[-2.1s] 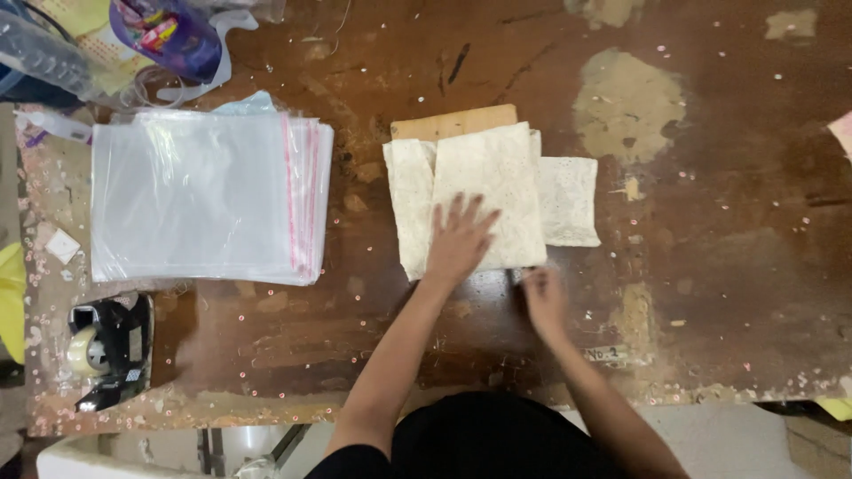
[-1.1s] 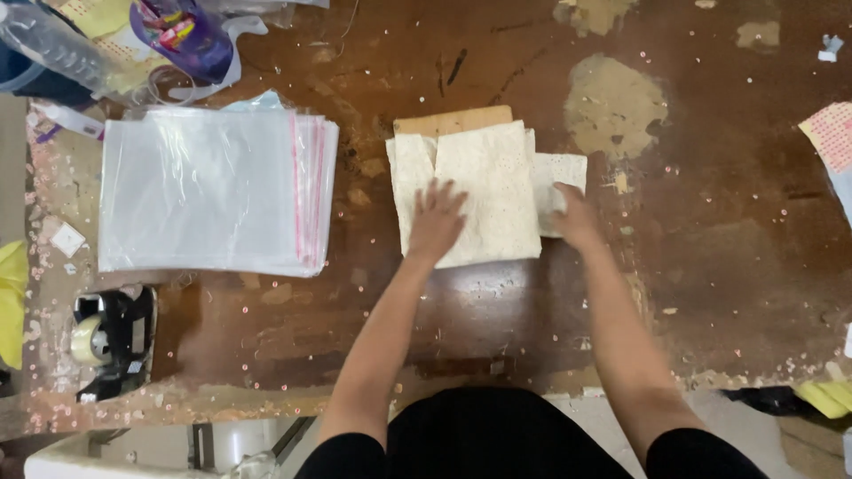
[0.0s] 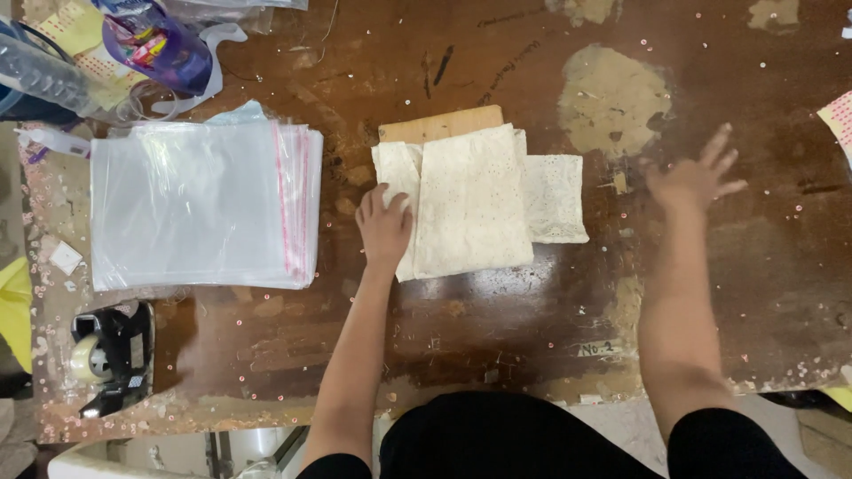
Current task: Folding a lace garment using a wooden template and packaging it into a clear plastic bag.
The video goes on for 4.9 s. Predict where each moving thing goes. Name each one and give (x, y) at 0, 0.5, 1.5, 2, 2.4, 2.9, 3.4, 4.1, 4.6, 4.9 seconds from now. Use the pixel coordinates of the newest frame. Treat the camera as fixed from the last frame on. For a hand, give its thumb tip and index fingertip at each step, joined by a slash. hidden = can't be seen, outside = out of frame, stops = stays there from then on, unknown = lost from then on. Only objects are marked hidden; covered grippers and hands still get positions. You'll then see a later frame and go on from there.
cream lace garment: (466, 202) (461, 208) (480, 283) (477, 283) (475, 283) (469, 268) (471, 276) (472, 276) (473, 275) (484, 316)
wooden template board: (441, 124) (438, 127) (491, 365) (497, 383) (495, 391) (499, 394) (499, 394) (495, 360) (615, 410) (663, 297)
left hand: (407, 209)/(405, 197) (394, 189)/(374, 183) (402, 338)/(400, 315) (418, 317)/(409, 301) (417, 316)/(413, 305) (494, 303)/(504, 275) (471, 272)/(478, 257) (488, 256)/(505, 238) (491, 267)/(508, 245) (499, 308)/(520, 287)
right hand: (649, 155)/(687, 170) (499, 184)/(512, 187) (580, 308)/(588, 291) (531, 293)/(542, 276) (529, 286)/(528, 278) (578, 249)/(592, 234) (487, 290)/(490, 255) (498, 346)/(494, 351) (660, 470)/(652, 472) (637, 359)/(666, 364)

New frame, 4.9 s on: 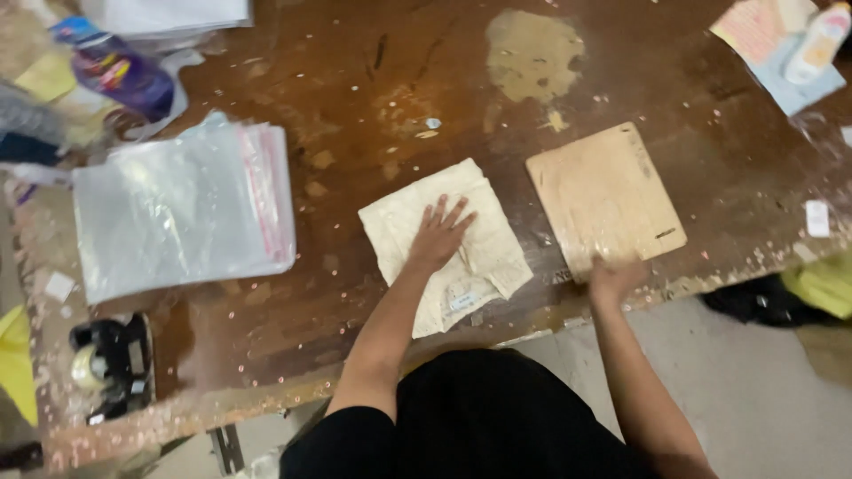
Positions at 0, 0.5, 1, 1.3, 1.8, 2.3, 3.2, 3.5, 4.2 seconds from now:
cream lace garment: (446, 245) (435, 249) (442, 230) (444, 229) (408, 213) (381, 194) (546, 277) (547, 300) (496, 262)
wooden template board: (606, 201) (601, 179) stops
clear plastic bag: hidden hidden hidden hidden (156, 214) (155, 199) (446, 189) (456, 181) (417, 154)
left hand: (459, 235)/(474, 213) (408, 277)/(368, 281) (440, 257)/(416, 234) (481, 279)/(466, 251) (303, 230)/(300, 228) (241, 219)/(240, 219) (476, 265)/(469, 252) (493, 237)/(501, 219) (448, 248)/(454, 215)
right hand: (591, 254)/(619, 256) (469, 236)/(488, 222) (442, 243)/(456, 230) (440, 234)/(457, 225) (400, 225)/(424, 208) (372, 210)/(399, 197) (534, 288)/(554, 287) (539, 305)/(547, 304) (496, 270)/(505, 265)

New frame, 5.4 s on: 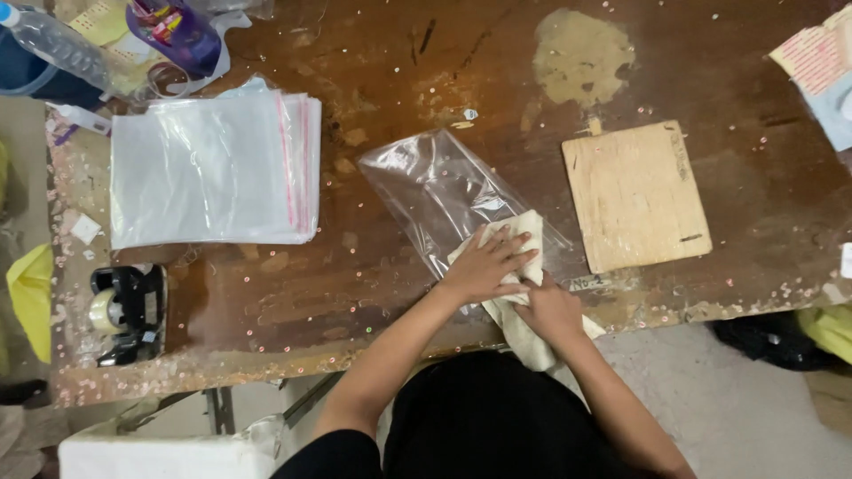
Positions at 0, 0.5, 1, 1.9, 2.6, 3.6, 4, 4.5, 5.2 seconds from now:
cream lace garment: (519, 282) (511, 260) (499, 236) (475, 218) (473, 221) (500, 212) (500, 213) (491, 207) (489, 199)
clear plastic bag: (455, 213) (479, 203) (488, 205) (474, 222) (478, 223) (503, 212) (502, 213) (495, 211) (488, 214)
left hand: (527, 285)/(536, 254) (541, 298)/(551, 288) (459, 255)/(442, 237) (440, 278)/(438, 281) (455, 264)/(432, 265) (551, 299)/(553, 277) (501, 301)/(522, 281) (512, 300)/(522, 287) (432, 273)/(419, 258)
right hand: (516, 307)/(524, 286) (523, 291)/(537, 278) (487, 264)/(506, 247) (458, 272)/(462, 238) (491, 267)/(525, 226) (535, 277)/(535, 272) (531, 290)/(530, 283) (504, 266)/(508, 264) (485, 285)/(494, 262)

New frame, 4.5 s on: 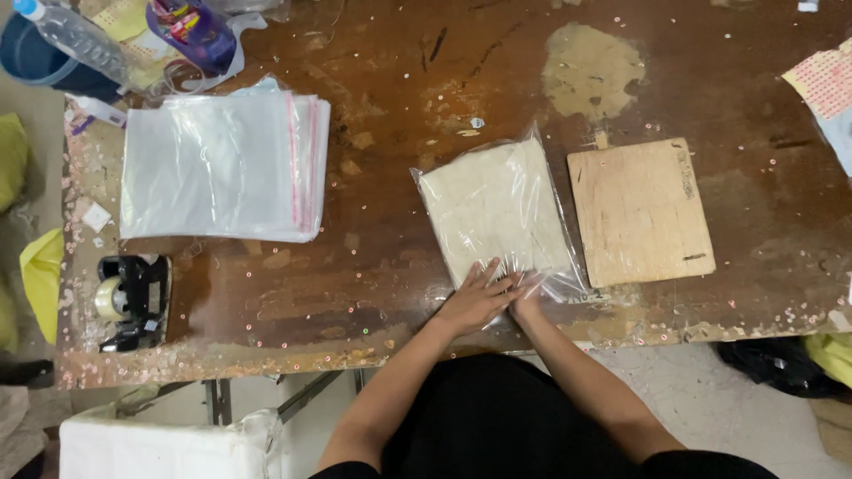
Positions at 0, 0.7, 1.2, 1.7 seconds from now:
cream lace garment: (495, 213) (493, 205) (475, 177) (473, 178)
clear plastic bag: (498, 217) (492, 218) (479, 195) (476, 194)
left hand: (511, 307)/(522, 294) (433, 275)/(422, 260) (433, 262)/(430, 253) (419, 258)/(430, 265)
right hand: (506, 272)/(511, 270) (486, 290)/(496, 268) (472, 270)/(474, 254) (437, 279)/(434, 279)

